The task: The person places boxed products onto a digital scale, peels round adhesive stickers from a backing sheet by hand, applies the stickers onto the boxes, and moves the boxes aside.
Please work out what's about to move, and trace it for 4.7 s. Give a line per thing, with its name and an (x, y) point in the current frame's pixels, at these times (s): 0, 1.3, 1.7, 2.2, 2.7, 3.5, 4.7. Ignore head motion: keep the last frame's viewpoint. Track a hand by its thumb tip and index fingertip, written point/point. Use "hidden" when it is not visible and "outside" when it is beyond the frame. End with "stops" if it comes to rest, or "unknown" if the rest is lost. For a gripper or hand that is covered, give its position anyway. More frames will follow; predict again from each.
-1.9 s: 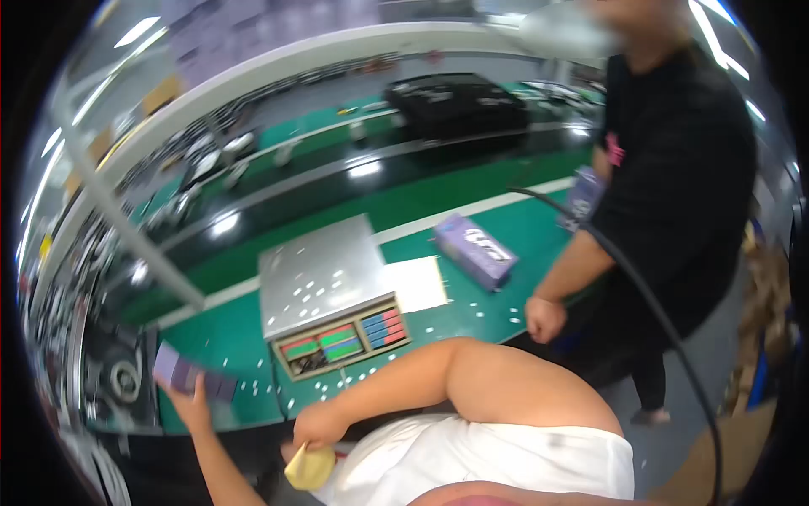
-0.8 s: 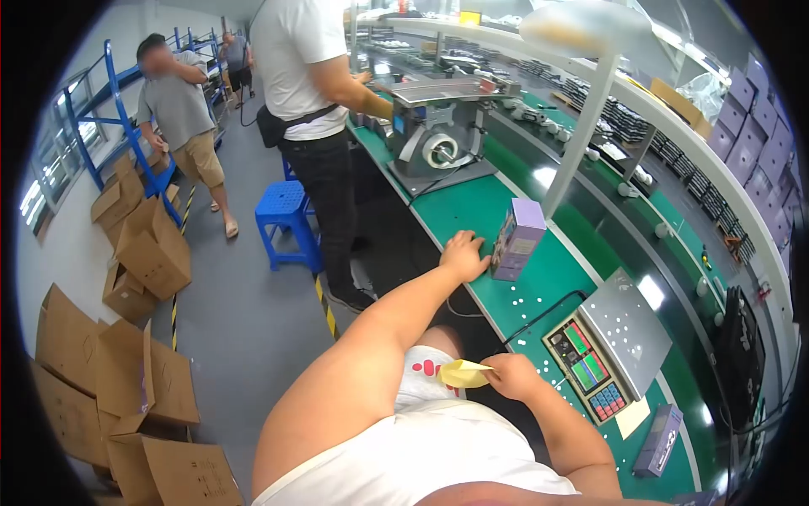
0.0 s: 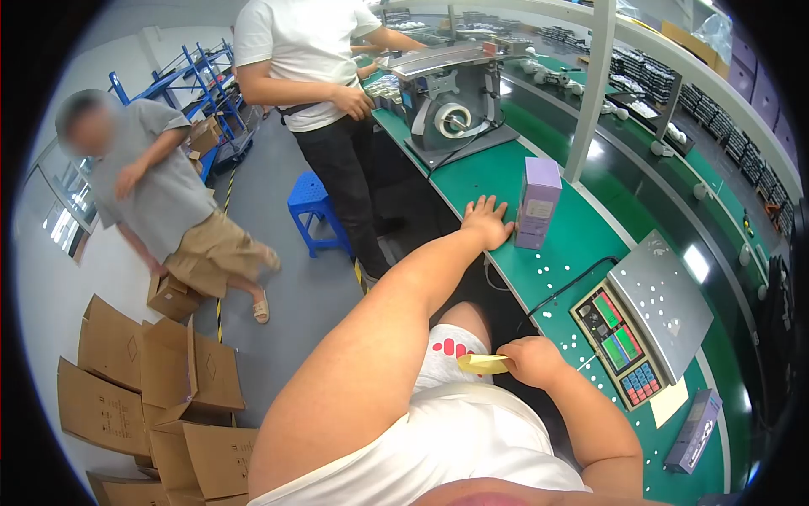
left hand: (512, 224)/(502, 202) (528, 244)/(519, 212) (511, 201)/(498, 185) (513, 203)/(496, 188) (505, 205)/(490, 192) (500, 210)/(492, 198) (500, 211)/(492, 199)
right hand: (508, 360)/(504, 357) (508, 363)/(504, 361) (511, 365)/(509, 361) (504, 363)/(500, 360) (505, 368)/(501, 364) (508, 366)/(506, 363) (509, 372)/(511, 373)

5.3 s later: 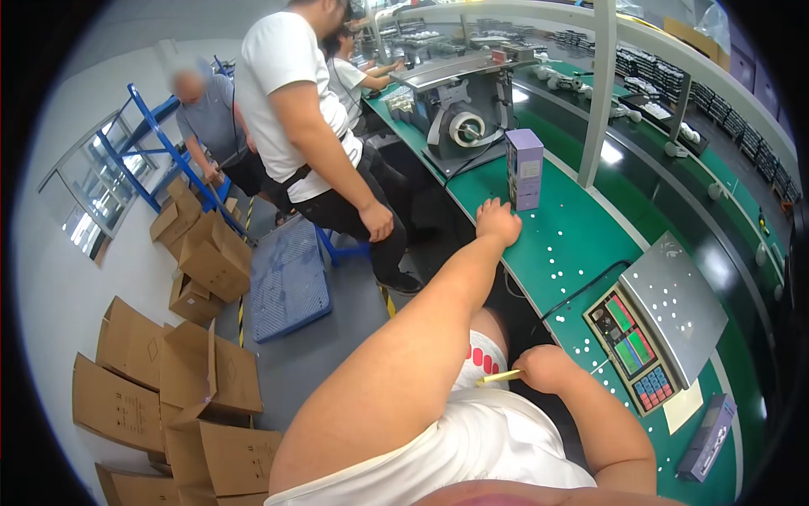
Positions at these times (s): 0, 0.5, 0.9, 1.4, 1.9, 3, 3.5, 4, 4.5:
left hand: (515, 216)/(505, 205) (469, 144)/(462, 120) (502, 219)/(482, 197) (498, 229)/(483, 207) (496, 242)/(485, 216) (396, 164)/(394, 156) (542, 145)/(531, 142) (557, 268)/(559, 248) (557, 267)/(559, 248)

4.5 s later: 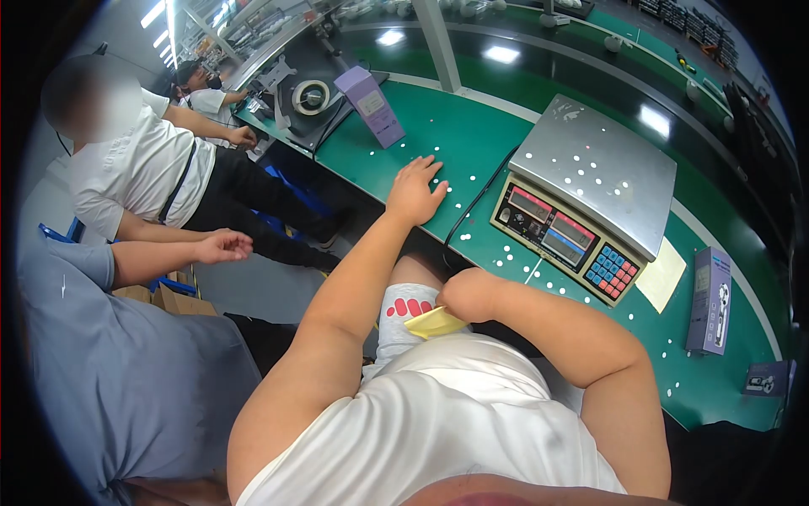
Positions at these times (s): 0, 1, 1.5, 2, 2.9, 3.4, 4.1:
yellow sticker backing sheet: (434, 323) (433, 323) (433, 323) (433, 323) (432, 323) (432, 321) (414, 306)
purple product box: (370, 106) (370, 106) (370, 106) (370, 106) (370, 106) (369, 106) (246, 65)

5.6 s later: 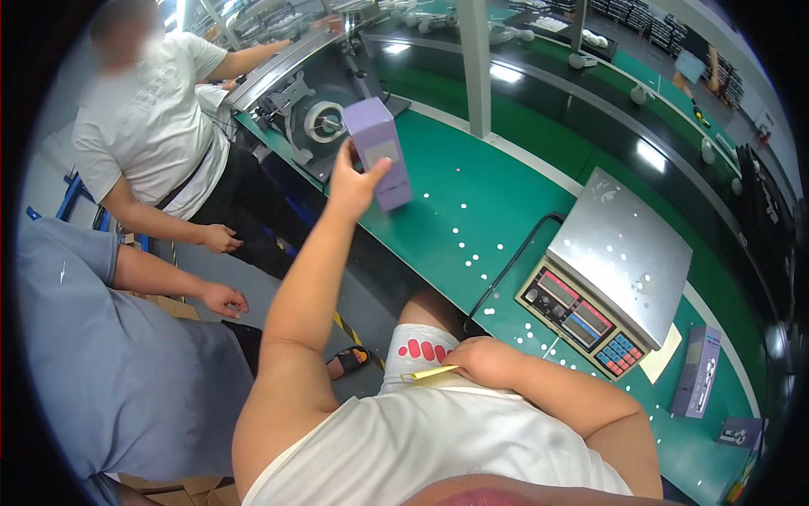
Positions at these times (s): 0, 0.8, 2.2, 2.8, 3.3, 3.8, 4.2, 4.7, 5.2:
yellow sticker backing sheet: (431, 373) (452, 393) (519, 388) (515, 388) (510, 380) (523, 387) (536, 383) (534, 378) (537, 374)
purple product box: (378, 154) (567, 174) (635, 290) (635, 290) (635, 290) (635, 290) (635, 290) (675, 243) (717, 367)
left hand: (391, 162)/(365, 134) (573, 225)/(568, 167) (523, 354)/(527, 352) (520, 363)/(521, 356) (517, 353)/(508, 350) (522, 361)/(520, 356) (537, 354)/(541, 352) (535, 353)/(537, 350) (537, 345)/(540, 343)
right hand: (455, 371)/(446, 366) (479, 394)/(473, 388) (542, 371)/(550, 360) (539, 366)/(541, 360) (535, 358)/(537, 352) (666, 315)/(672, 306) (718, 209)/(717, 201) (645, 268)/(700, 210) (713, 365)/(742, 348)

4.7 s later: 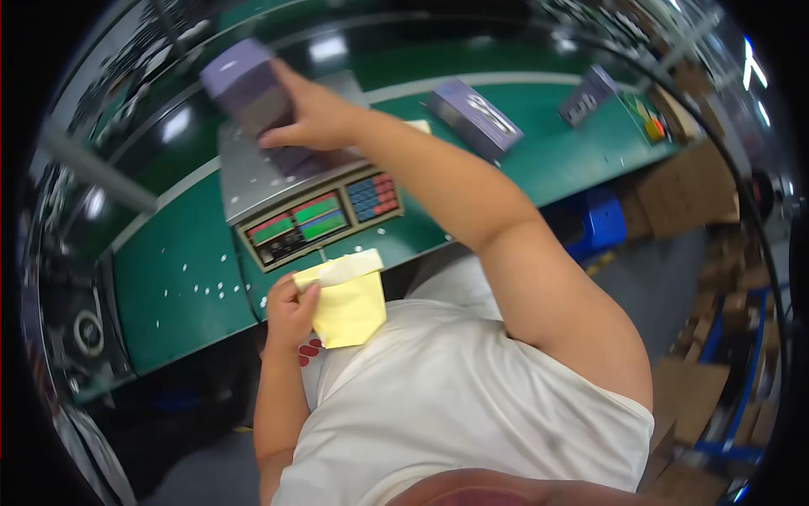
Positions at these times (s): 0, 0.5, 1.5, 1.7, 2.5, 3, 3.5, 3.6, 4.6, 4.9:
yellow sticker backing sheet: (345, 299) (345, 293) (344, 294) (344, 291) (350, 319) (369, 280) (367, 256) (365, 250) (311, 273) (325, 298)
purple product box: (262, 105) (471, 95) (502, 100) (532, 101) stops
purple product box: hidden hidden hidden hidden hidden (66, 374) (293, 110) (301, 136) stops
left hand: (318, 289)/(318, 284) (313, 281)/(315, 277) (313, 285)/(317, 287) (316, 280)/(315, 281) (317, 331)/(312, 317) unknown
right hand: (269, 149)/(271, 57) (466, 100)/(478, 60) (503, 142)/(547, 112) (529, 130)/(573, 116) (365, 285)/(351, 250) (377, 258)/(369, 240) (383, 237)/(379, 217) (384, 232)/(380, 211) (329, 265)/(315, 239) (324, 260)/(305, 250)

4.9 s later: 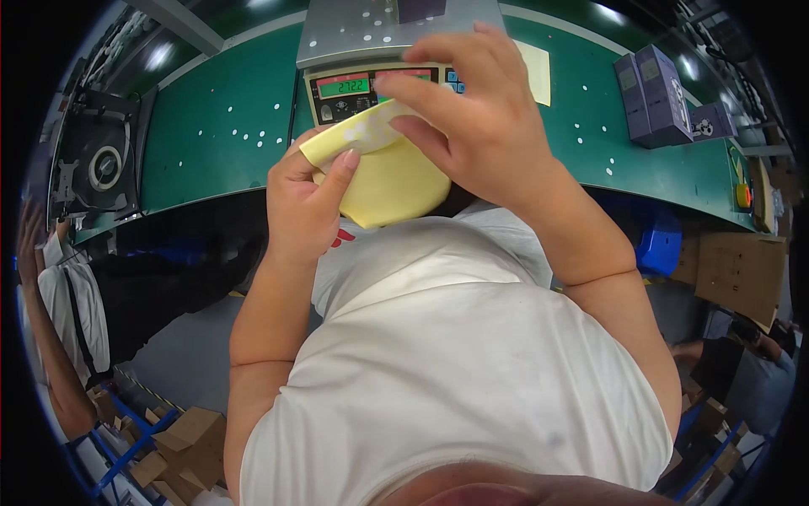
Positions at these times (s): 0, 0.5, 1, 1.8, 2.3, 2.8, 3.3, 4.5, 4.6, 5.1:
yellow sticker backing sheet: (383, 167) (371, 190) (406, 185) (431, 189) (429, 186) (431, 186) (428, 185) (455, 168) (454, 167) (457, 142)
purple product box: (421, 9) (421, 9) (421, 9) outside (628, 55) (675, 88) (687, 93) stops
purple product box: hidden hidden hidden hidden hidden hidden (79, 221) outside outside outside
left hand: (357, 156)/(362, 143) (364, 171)/(368, 157) (373, 170)/(379, 155) (409, 166)/(415, 159) (405, 162)/(410, 156) (407, 161)/(416, 151) (386, 186)/(393, 172) unknown
right hand: (404, 120)/(389, 92) (388, 161)/(387, 154) (446, 2)/outside outside (627, 67)/(655, 40) (675, 75)/(697, 71) (447, 164)/(442, 140) (478, 153)/(472, 139) (478, 154)/(472, 140) (483, 120)/(477, 103)

